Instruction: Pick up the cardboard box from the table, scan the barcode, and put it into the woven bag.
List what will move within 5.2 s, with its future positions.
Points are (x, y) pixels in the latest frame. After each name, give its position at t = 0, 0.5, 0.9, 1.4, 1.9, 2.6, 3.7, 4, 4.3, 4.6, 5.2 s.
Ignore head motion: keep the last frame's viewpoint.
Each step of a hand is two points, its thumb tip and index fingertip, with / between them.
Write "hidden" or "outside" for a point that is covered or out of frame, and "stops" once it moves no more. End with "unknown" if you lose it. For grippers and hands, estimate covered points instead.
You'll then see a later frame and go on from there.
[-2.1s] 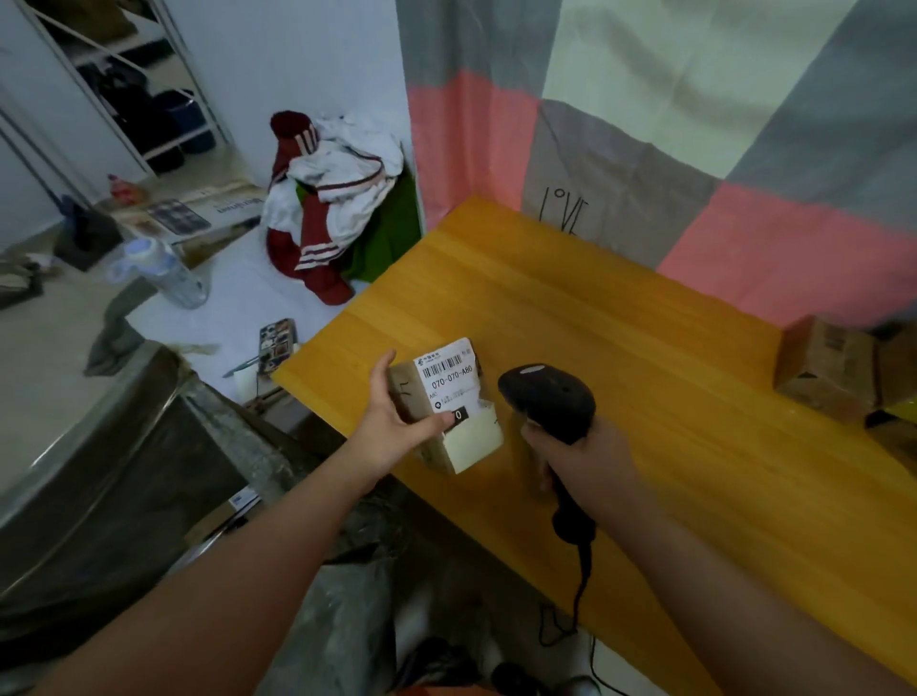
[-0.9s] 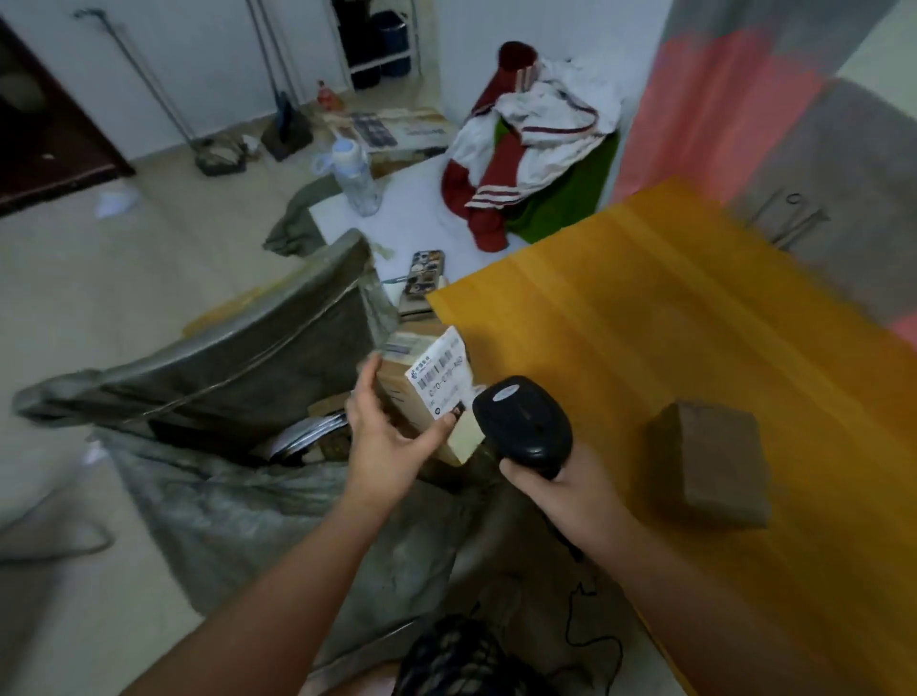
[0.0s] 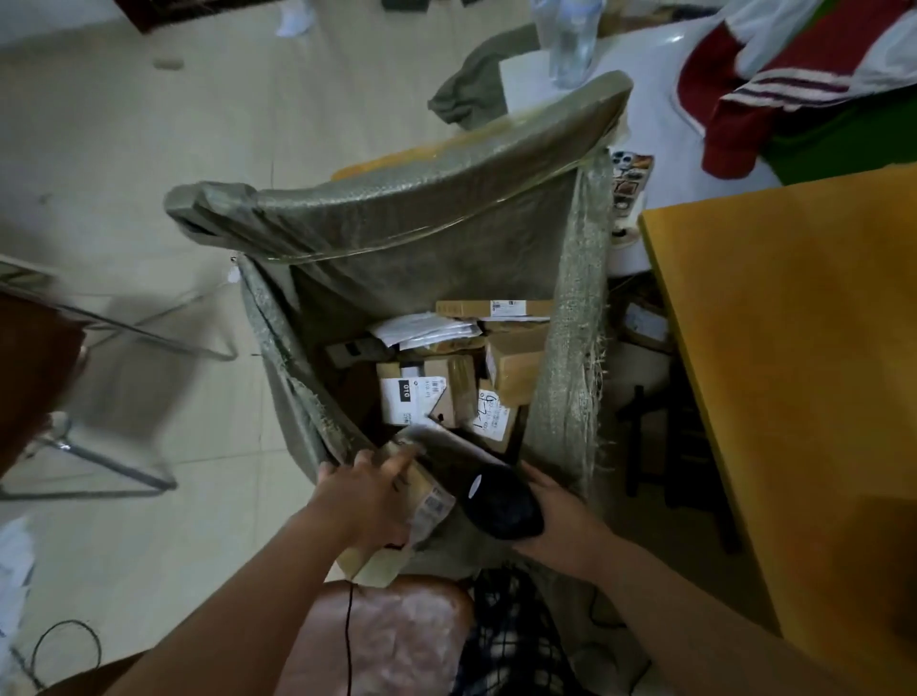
black handheld barcode scanner: (500, 502) (564, 619) (619, 622) outside outside outside outside outside outside outside outside
small box with white and cream labels: (404, 509) (474, 410) (479, 505) hidden hidden hidden hidden hidden hidden hidden hidden
left hand: (409, 528)/(406, 439) (495, 454)/(429, 357) (478, 528)/(500, 476) (683, 547)/(705, 485) outside outside outside outside outside outside outside
right hand: (499, 537)/(494, 474) (570, 629)/(563, 611) (609, 665)/(604, 651) (838, 692)/outside outside outside outside outside outside outside outside

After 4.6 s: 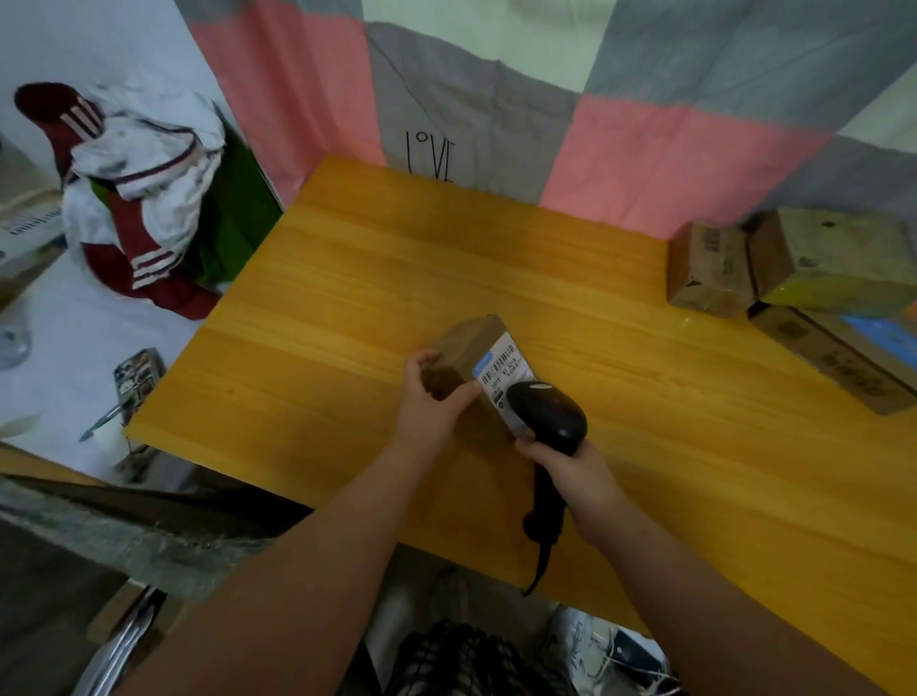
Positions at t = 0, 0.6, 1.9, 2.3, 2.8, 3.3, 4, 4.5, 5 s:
black handheld barcode scanner: (550, 423) (577, 413) (170, 634) (124, 675) (123, 663) (251, 444) (851, 413) outside outside
small brown box with blue-and-white label: (483, 373) (477, 370) outside outside outside outside hidden hidden hidden
left hand: (477, 383)/(444, 352) (460, 358)/(441, 321) outside outside outside (146, 537)/(114, 491) (652, 376)/(656, 330) (801, 266)/(724, 261) (792, 245)/(742, 267)
right hand: (511, 441)/(522, 429) (549, 431)/(556, 443) outside/(163, 651) outside/(127, 690) outside/(138, 671) (243, 485)/(276, 491) (798, 419)/(806, 439) outside outside/(896, 290)

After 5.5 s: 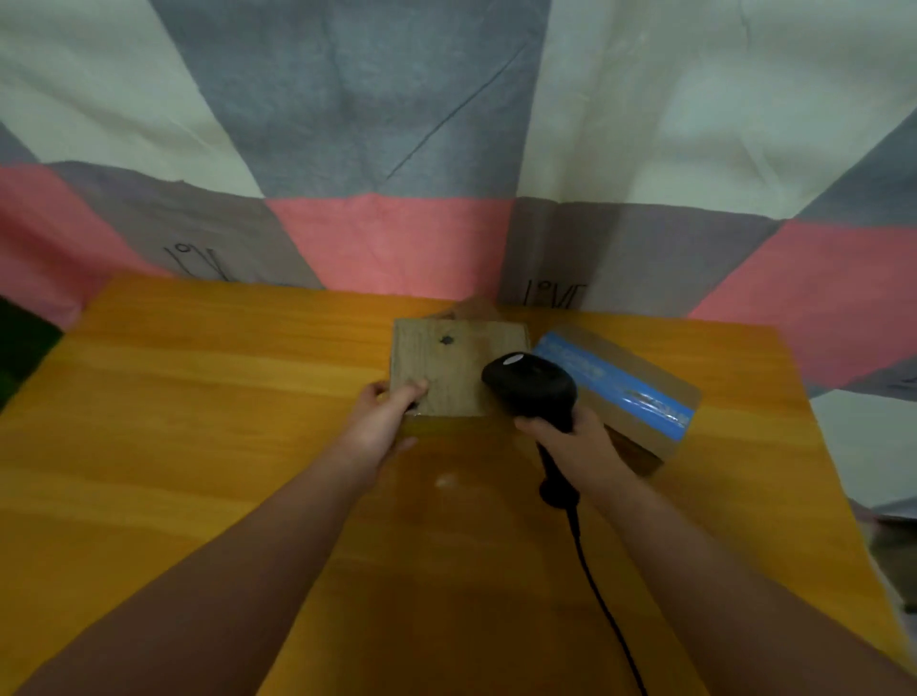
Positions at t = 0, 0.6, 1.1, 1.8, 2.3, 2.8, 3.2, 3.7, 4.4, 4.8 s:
black handheld barcode scanner: (536, 396) (388, 529) (372, 566) (337, 544) (283, 539) (263, 559) (230, 582) outside outside outside
box wrapped in yellowish tape: (456, 373) (323, 527) (339, 511) (316, 544) (267, 512) (267, 500) (246, 503) outside outside outside
left hand: (425, 379)/(400, 386) (290, 604)/(306, 551) (296, 549)/(308, 488) (269, 546)/(266, 533) (214, 552)/(160, 480) (216, 541)/(164, 468) (179, 553)/(126, 496) outside outside outside
right hand: (513, 419)/(519, 409) (352, 544)/(369, 530) (338, 576)/(351, 572) (303, 553)/(326, 534) (252, 559)/(266, 573) (240, 587)/(258, 618) (202, 617)/(214, 639) outside outside outside

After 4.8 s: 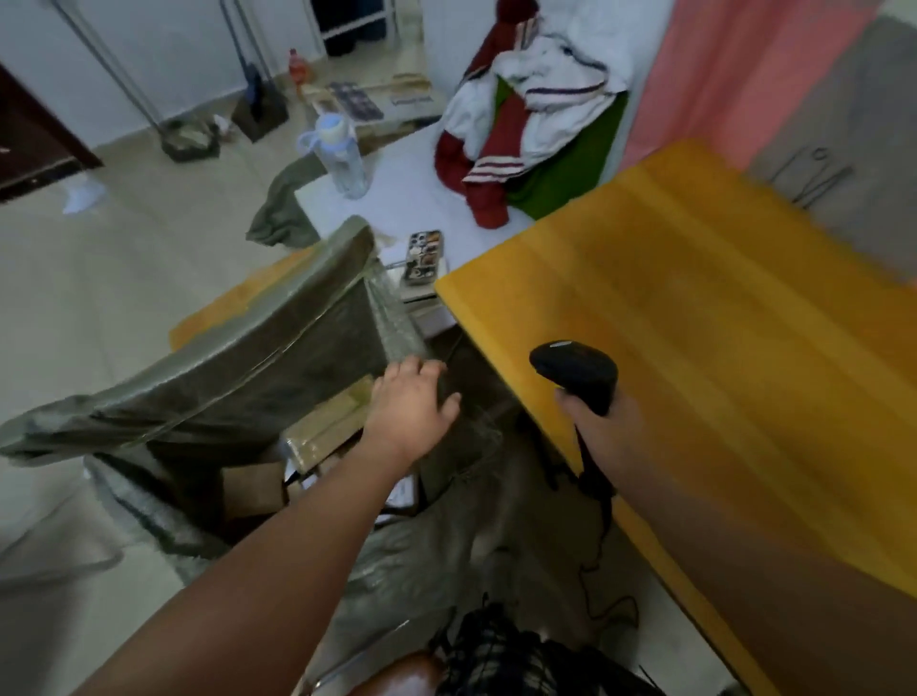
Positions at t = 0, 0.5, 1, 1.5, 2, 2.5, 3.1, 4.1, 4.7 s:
black handheld barcode scanner: (577, 376) outside outside outside outside outside outside outside outside
small brown box with printed markings: outside outside outside outside outside outside outside outside (852, 469)
left hand: (457, 388)/(441, 359) (869, 451)/(847, 406) outside outside outside outside outside outside (804, 477)/(778, 446)
right hand: (555, 392)/(566, 399) outside outside outside outside outside outside outside outside

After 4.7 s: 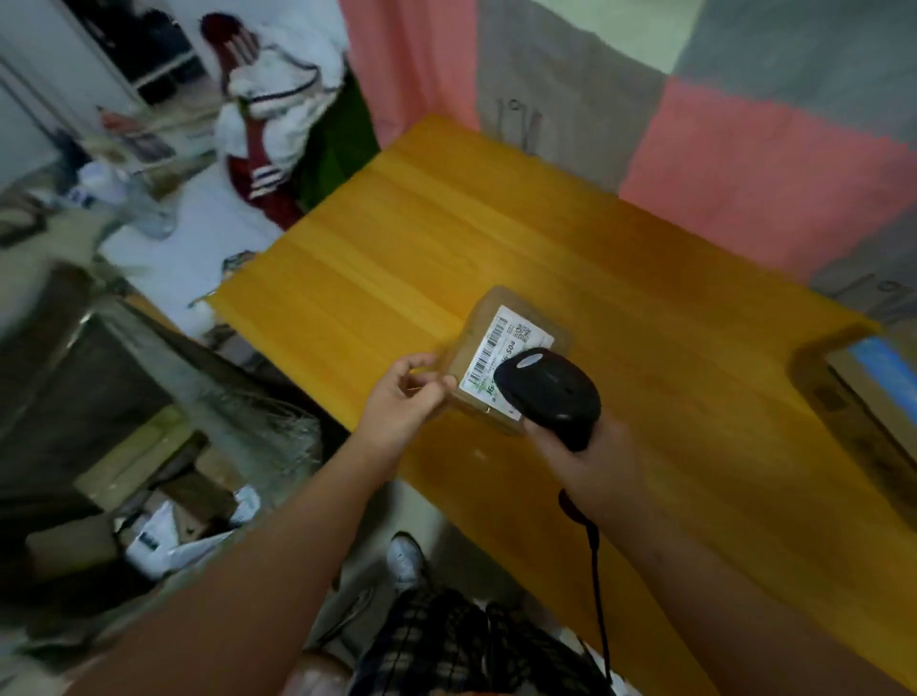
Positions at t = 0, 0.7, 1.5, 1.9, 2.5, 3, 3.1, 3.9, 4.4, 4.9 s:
black handheld barcode scanner: (550, 396) (213, 494) (318, 564) (311, 498) (487, 352) outside outside outside outside (852, 525)
small brown box with printed markings: (502, 359) (123, 529) (195, 511) (251, 508) hidden hidden hidden hidden hidden hidden
long box with blue tape: (867, 405) (867, 405) (867, 405) (867, 405) (867, 405) (867, 405) (867, 405) (829, 410) (724, 404) (662, 425)
left hand: (450, 377)/(441, 358) (138, 579)/(101, 548) (190, 563)/(180, 518) (210, 533)/(209, 514) (364, 344)/(365, 326) (727, 414)/(732, 387) (793, 435)/(808, 402) (841, 390)/(783, 361) (682, 350)/(685, 337) (620, 374)/(629, 360)
right hand: (526, 431)/(527, 414) (220, 524)/(216, 487) (327, 575)/(320, 577) (331, 527)/(312, 510) (464, 365)/(483, 345) (880, 513)/outside outside outside (915, 497)/(916, 487) (798, 508)/(821, 503)

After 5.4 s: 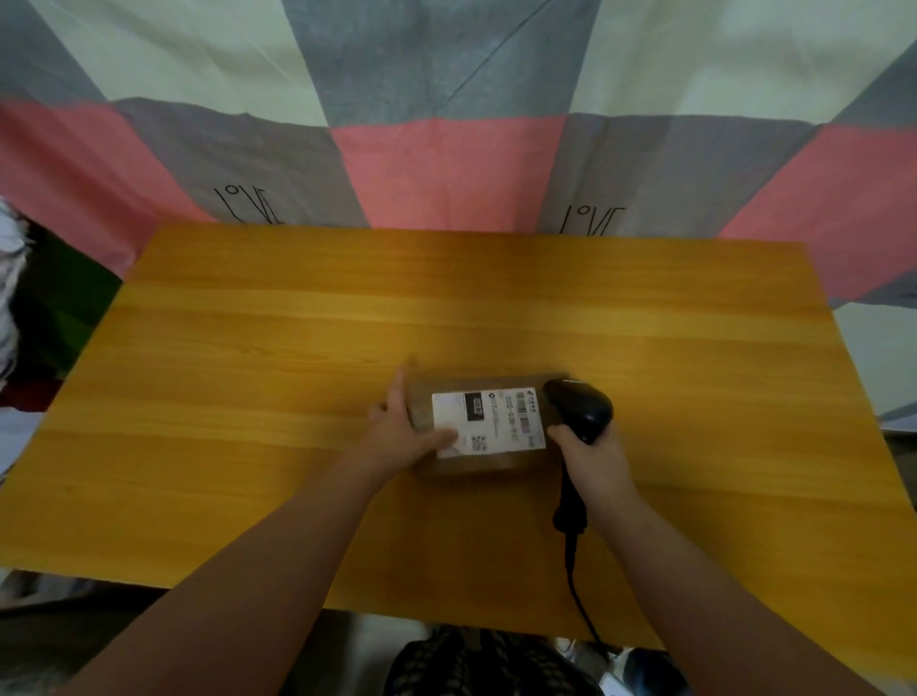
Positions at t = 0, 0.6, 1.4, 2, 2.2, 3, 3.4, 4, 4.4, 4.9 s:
black handheld barcode scanner: (579, 415) (530, 435) (520, 394) (525, 396) (501, 394) outside outside outside (38, 694) (62, 648)
long box with blue tape: (483, 426) (495, 452) (456, 366) (451, 361) (430, 363) outside outside outside outside outside
left hand: (455, 439)/(400, 363) (470, 443)/(459, 409) (442, 379)/(397, 316) (441, 377)/(395, 317) (420, 381)/(361, 325) outside outside outside outside outside
right hand: (548, 420)/(567, 412) (503, 447)/(513, 433) (497, 418)/(510, 427) (502, 423)/(516, 439) (477, 420)/(489, 427) outside outside outside outside outside

